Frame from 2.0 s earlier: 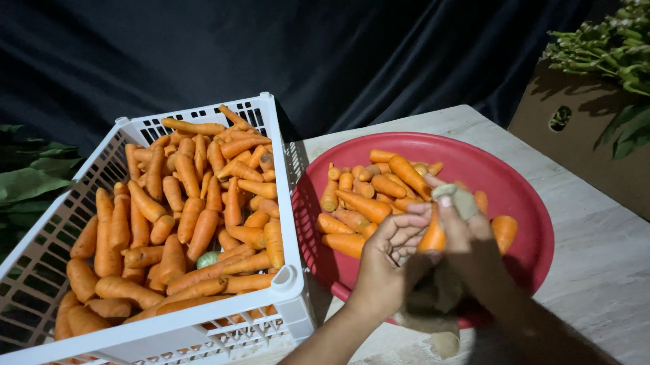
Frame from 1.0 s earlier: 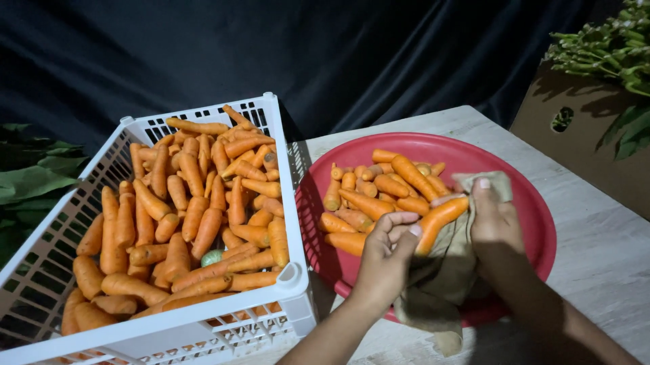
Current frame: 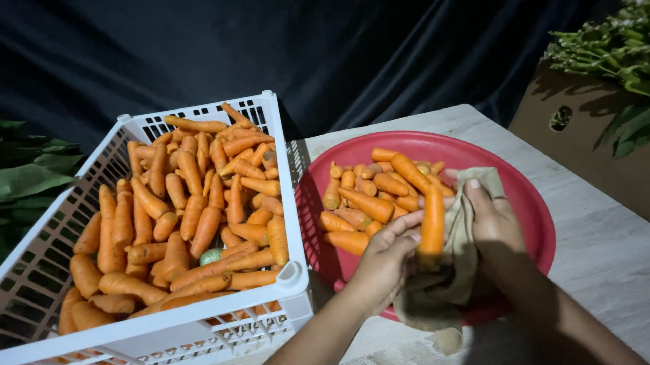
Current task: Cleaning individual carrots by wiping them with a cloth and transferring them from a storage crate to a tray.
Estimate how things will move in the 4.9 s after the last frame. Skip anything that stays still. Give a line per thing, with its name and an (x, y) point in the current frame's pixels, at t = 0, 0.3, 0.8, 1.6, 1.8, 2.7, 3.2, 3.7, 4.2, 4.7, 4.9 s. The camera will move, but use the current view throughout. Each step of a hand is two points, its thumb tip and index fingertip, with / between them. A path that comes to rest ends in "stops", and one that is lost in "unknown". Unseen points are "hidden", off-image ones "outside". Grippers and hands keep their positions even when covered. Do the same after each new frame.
beige wiping cloth: (449, 262) (433, 269) (456, 265) (438, 274) (454, 267) (446, 269) (451, 264) (450, 267) (440, 276) (446, 264) (438, 275)
bent carrot with greenish top: (433, 225) (424, 240) (447, 233) (435, 242) (443, 236) (432, 230) (431, 220) (441, 229) (428, 236) (418, 218) (427, 235)
left hand: (420, 239)/(430, 211) (422, 230)/(424, 206) (437, 243)/(452, 220) (430, 242)/(437, 213) (433, 247)/(445, 219) (440, 247)/(447, 213) (432, 241)/(429, 213) (442, 258)/(438, 219) (435, 248)/(435, 220) (412, 227)/(415, 210) (430, 239)/(428, 214)
right hand: (473, 182)/(454, 180) (418, 225)/(427, 188) (460, 179)/(436, 179) (434, 210)/(422, 185) (447, 195)/(437, 201) (441, 196)/(422, 180) (467, 181)/(459, 198) (451, 191)/(439, 177) (433, 206)/(428, 176) (462, 187)/(465, 217) (431, 205)/(431, 172)

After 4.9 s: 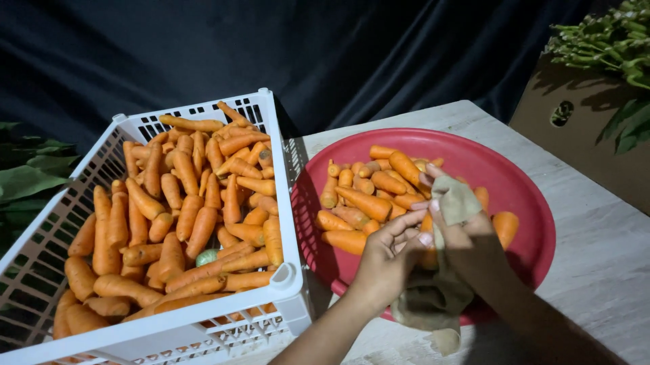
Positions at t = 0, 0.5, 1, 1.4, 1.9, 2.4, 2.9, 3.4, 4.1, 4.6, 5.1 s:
beige wiping cloth: (439, 274) (448, 263) (450, 270) (430, 273) (459, 272) (464, 267) (457, 261) (467, 259) (465, 269) (459, 272) (458, 278)
bent carrot with greenish top: (428, 233) (425, 218) (436, 232) (420, 215) (450, 246) (431, 244) (421, 237) (414, 220) (432, 232) (427, 227) (437, 230)
left hand: (431, 238)/(429, 213) (414, 225)/(418, 207) (434, 244)/(436, 222) (420, 234)/(411, 207) (445, 257)/(448, 233) (449, 257)/(441, 228) (437, 244)/(422, 224) (402, 219)/(404, 221) (427, 236)/(420, 226) (422, 227)/(419, 227) (422, 229)/(425, 246)
right hand: (432, 203)/(431, 169) (460, 186)/(442, 187) (462, 182)/(440, 203) (430, 214)/(414, 187) (463, 186)/(432, 203) (481, 176)/(446, 195) (483, 170)/(457, 186) (476, 170)/(462, 183) (461, 182)/(445, 209) (456, 190)/(440, 198) (441, 192)/(419, 205)

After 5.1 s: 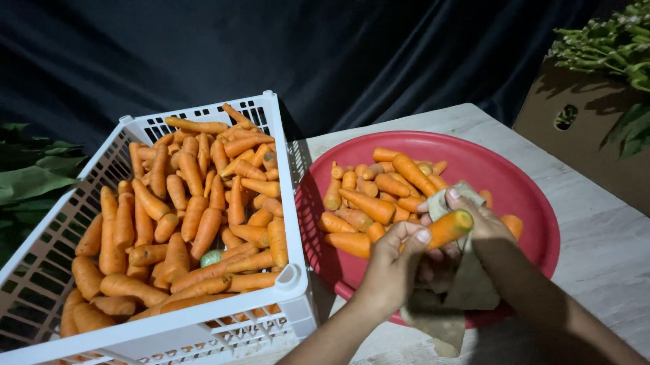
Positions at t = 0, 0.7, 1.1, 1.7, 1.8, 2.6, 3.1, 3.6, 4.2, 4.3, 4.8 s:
beige wiping cloth: (461, 280) (430, 285) (432, 286) (433, 286) (435, 287) (434, 280) (441, 260) (451, 239) (452, 246) stops
bent carrot with greenish top: (441, 231) (389, 205) (362, 187) (344, 156) (347, 161) (353, 167) stops
long tapered carrot: (206, 233) (206, 233) (206, 233) (206, 233) (206, 233) (206, 233) (206, 233) (206, 222) (213, 209) (212, 197) (388, 171)
left hand: (426, 230)/(428, 247) (370, 211)/(389, 235) (352, 199)/(364, 205) (341, 171)/(330, 153) (338, 172)/(337, 165) (395, 212)/(382, 181) (183, 209)/(177, 212) (219, 244)/(182, 230) (232, 228)/(198, 235) (223, 203)/(194, 225) (386, 182)/(361, 191)
right hand: (444, 193)/(422, 207) (411, 234)/(392, 236) (406, 235)/(393, 234) (400, 246)/(415, 275) (400, 246)/(426, 275) (431, 230)/(420, 214) (457, 187)/(428, 195) (486, 170)/(449, 186) (480, 169)/(458, 195) (479, 171)/(449, 199) (490, 169)/(435, 177)

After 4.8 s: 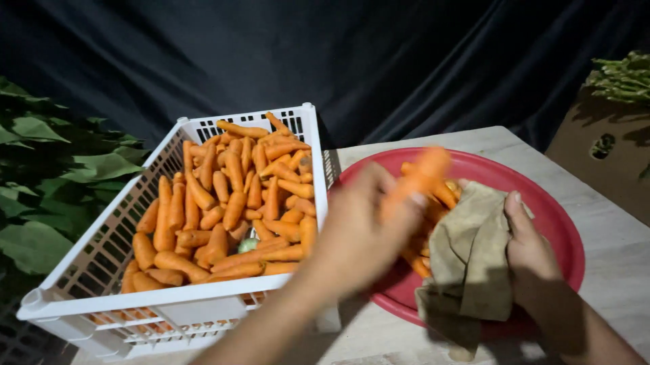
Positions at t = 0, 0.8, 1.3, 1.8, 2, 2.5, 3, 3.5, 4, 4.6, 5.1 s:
beige wiping cloth: (469, 262) (471, 260) (499, 274) (469, 262) (493, 276) (471, 278) (493, 282) (488, 278) (491, 280) (482, 285) (492, 286)
long tapered carrot: (414, 185) (459, 232) (482, 256) (451, 244) (477, 249) (455, 242) (475, 254) (472, 252) (477, 249) (453, 262) (470, 237)
left hand: (412, 193)/(388, 200) (443, 244)/(447, 253) (479, 272)/(462, 265) (458, 253)/(471, 246) (463, 258)/(484, 256) (458, 251)/(466, 242) (455, 252)/(477, 254) (473, 264)/(477, 256) (453, 263)/(457, 241) (443, 245)/(435, 238) (484, 282)/(467, 229)
right hand: (513, 191)/(459, 195) (453, 231)/(471, 206) (521, 192)/(496, 207) (454, 242)/(453, 199) (502, 197)/(478, 201) (469, 222)/(454, 196) (510, 198)/(483, 200) (505, 201)/(473, 214) (517, 192)/(489, 201) (473, 214)/(446, 223) (485, 210)/(490, 243)

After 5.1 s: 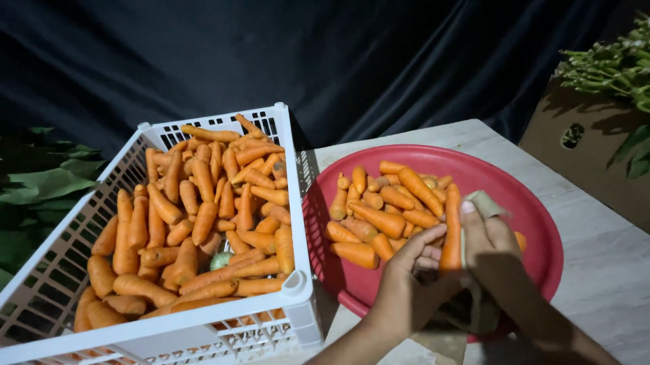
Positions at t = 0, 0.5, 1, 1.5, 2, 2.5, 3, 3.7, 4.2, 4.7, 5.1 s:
beige wiping cloth: (475, 284) (466, 279) (476, 283) (469, 270) (468, 287) (462, 290) (480, 283) (481, 287) (450, 290) (482, 288) (458, 287)
long tapered carrot: (451, 233) (450, 233) (456, 252) (439, 228) (453, 246) (439, 265) (460, 254) (466, 252) (438, 232) (465, 258) (447, 229)
left hand: (467, 281)/(447, 227) (451, 273)/(444, 232) (464, 286)/(457, 239) (437, 258)/(436, 228) (458, 281)/(449, 234) (451, 283)/(445, 238) (456, 283)/(453, 239) (458, 278)/(461, 251) (434, 257)/(436, 229) (455, 273)/(457, 249) (435, 254)/(435, 233)
right hand: (465, 206)/(471, 239) (475, 204)/(443, 201) (464, 203)/(443, 200) (503, 196)/(466, 179) (470, 199)/(441, 203) (448, 215)/(458, 180) (497, 190)/(467, 216) (496, 192)/(467, 201) (450, 221)/(464, 177) (497, 191)/(470, 192) (475, 205)/(451, 194)

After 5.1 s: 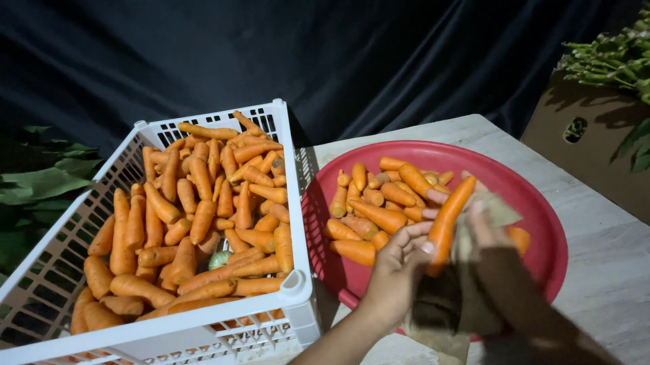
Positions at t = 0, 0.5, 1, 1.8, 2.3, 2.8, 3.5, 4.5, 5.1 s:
beige wiping cloth: (459, 282) (482, 281) (464, 286) (466, 285) (472, 287) (462, 285) (463, 302) (499, 317) (448, 312)
long tapered carrot: (448, 223) (465, 241) (450, 224) (467, 245) (438, 258) (421, 237) (431, 246) (490, 298) (423, 190)
left hand: (436, 249)/(436, 227) (463, 271)/(466, 246) (454, 263)/(442, 231) (439, 254)/(437, 247) (463, 267)/(451, 247) (427, 244)/(418, 226) (425, 239)/(421, 223) (486, 312)/(487, 279) (430, 195)/(412, 176)
right hand: (477, 198)/(452, 188) (494, 190)/(460, 206) (479, 202)/(457, 211) (481, 194)/(431, 215) (479, 195)/(451, 217) (467, 199)/(444, 209) (442, 216)/(424, 223) (432, 228)/(432, 246) (418, 244)/(405, 218)

